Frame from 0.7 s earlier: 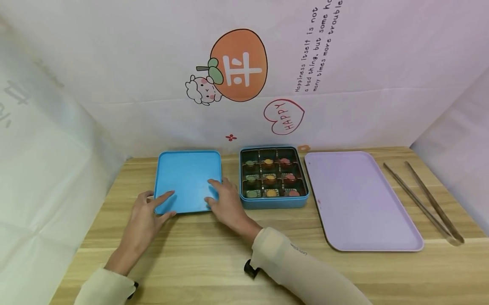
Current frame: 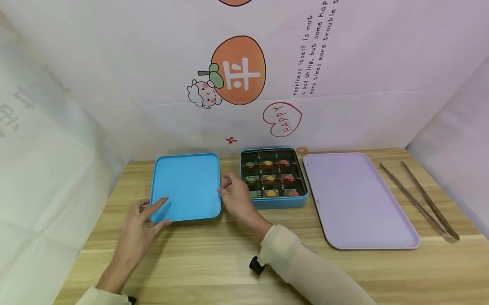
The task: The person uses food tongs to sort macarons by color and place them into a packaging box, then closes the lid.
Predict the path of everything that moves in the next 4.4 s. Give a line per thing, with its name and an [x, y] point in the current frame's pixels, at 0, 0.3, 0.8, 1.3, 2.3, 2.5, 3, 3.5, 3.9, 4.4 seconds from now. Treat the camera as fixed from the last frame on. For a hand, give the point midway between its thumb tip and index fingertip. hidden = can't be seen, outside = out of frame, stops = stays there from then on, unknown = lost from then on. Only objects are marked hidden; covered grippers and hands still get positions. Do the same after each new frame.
blue square box lid: [186, 186] [185, 188] [200, 189] [226, 183] [274, 162] [274, 165] [274, 168] [274, 172] stops
left hand: [174, 210] [171, 212] [169, 199] [191, 193] [240, 164] [246, 173] [253, 183] [255, 186] stops
right hand: [224, 182] [223, 185] [239, 186] [271, 182] [311, 158] [309, 165] [304, 179] [303, 184] [303, 183] [302, 187]

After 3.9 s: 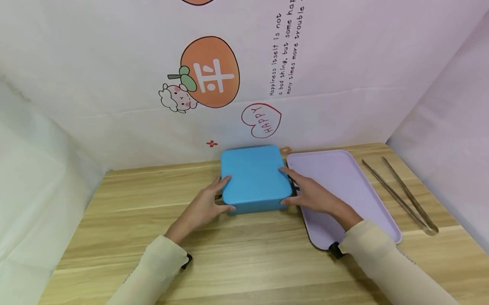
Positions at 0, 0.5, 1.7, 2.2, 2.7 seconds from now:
right hand: [285, 184] [284, 188] [259, 168] [263, 159] [263, 156]

